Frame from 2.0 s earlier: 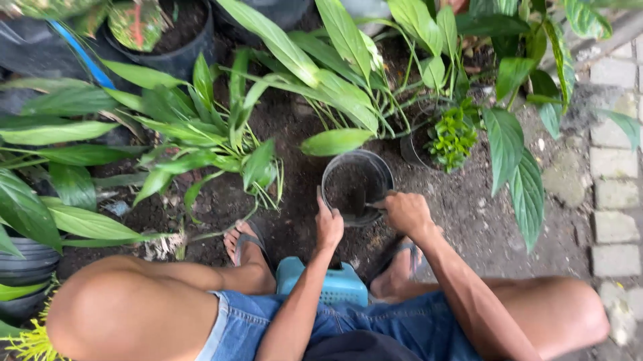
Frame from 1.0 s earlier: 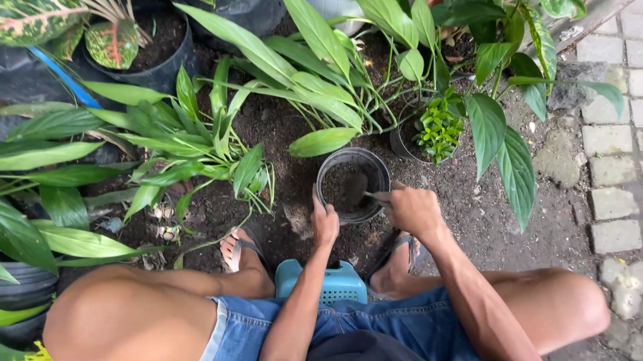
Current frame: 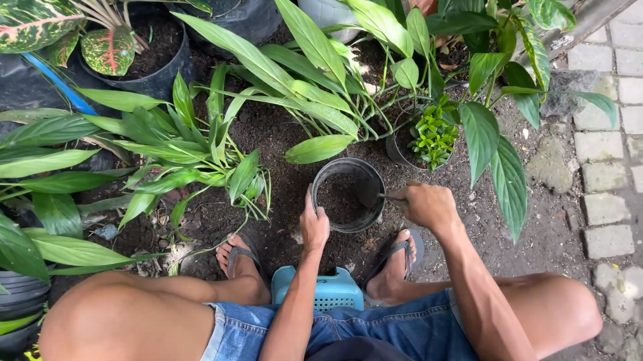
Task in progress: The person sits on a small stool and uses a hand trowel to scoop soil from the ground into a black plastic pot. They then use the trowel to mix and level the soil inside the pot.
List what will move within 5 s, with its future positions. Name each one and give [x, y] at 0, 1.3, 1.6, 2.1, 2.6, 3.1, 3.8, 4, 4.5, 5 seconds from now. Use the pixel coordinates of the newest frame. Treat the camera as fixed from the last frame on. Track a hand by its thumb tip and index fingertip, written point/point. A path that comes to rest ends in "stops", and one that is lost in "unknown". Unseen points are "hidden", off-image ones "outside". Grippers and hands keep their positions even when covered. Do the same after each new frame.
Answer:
metal hand trowel: [385, 197] [370, 205] [331, 188] [289, 182] [290, 191] [301, 197] [268, 139] [269, 138] [290, 183] [296, 197]
left hand: [317, 209]/[310, 185] [307, 189]/[306, 191] [291, 167]/[272, 146] [268, 175]/[276, 166] [279, 171]/[264, 145] [287, 197]/[285, 184] [259, 178]/[256, 160] [269, 188]/[258, 164] [263, 187]/[255, 162] [268, 194]/[269, 167]
right hand: [397, 207]/[393, 202] [373, 231]/[373, 206] [340, 213]/[347, 200] [278, 196]/[291, 191] [283, 216]/[293, 198] [296, 220]/[306, 203] [271, 166]/[273, 151] [283, 166]/[281, 147] [289, 209]/[298, 193] [298, 225]/[306, 211]

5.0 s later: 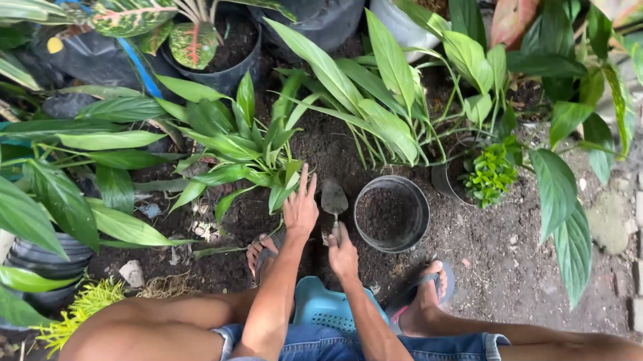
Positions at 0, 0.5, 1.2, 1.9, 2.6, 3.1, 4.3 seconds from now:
metal hand trowel: [335, 210] [341, 218] [340, 241] [335, 220] [347, 238] [415, 230] [412, 219]
left hand: [309, 202]/[315, 176] [330, 220]/[321, 204] [312, 210]/[308, 194] [330, 205]/[325, 191] [309, 200]/[324, 194] [365, 205]/[348, 199] [358, 227]/[343, 209]
right hand: [332, 237]/[341, 225] [341, 226]/[346, 226] [340, 247]/[334, 256] [333, 224]/[326, 230] [355, 249]/[351, 273] [398, 272]/[417, 245] [422, 236]/[428, 233]

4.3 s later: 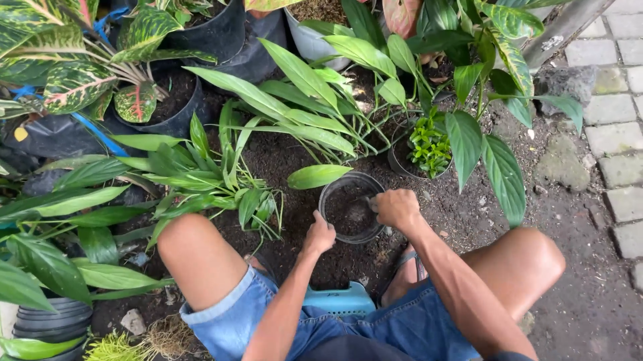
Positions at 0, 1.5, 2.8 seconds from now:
metal hand trowel: [369, 205] [386, 211] [397, 202]
left hand: [328, 225]/[314, 214] [327, 216]/[311, 200] [318, 227]/[306, 206]
right hand: [381, 218]/[386, 214] [396, 226]/[396, 213] [411, 216]/[411, 222]

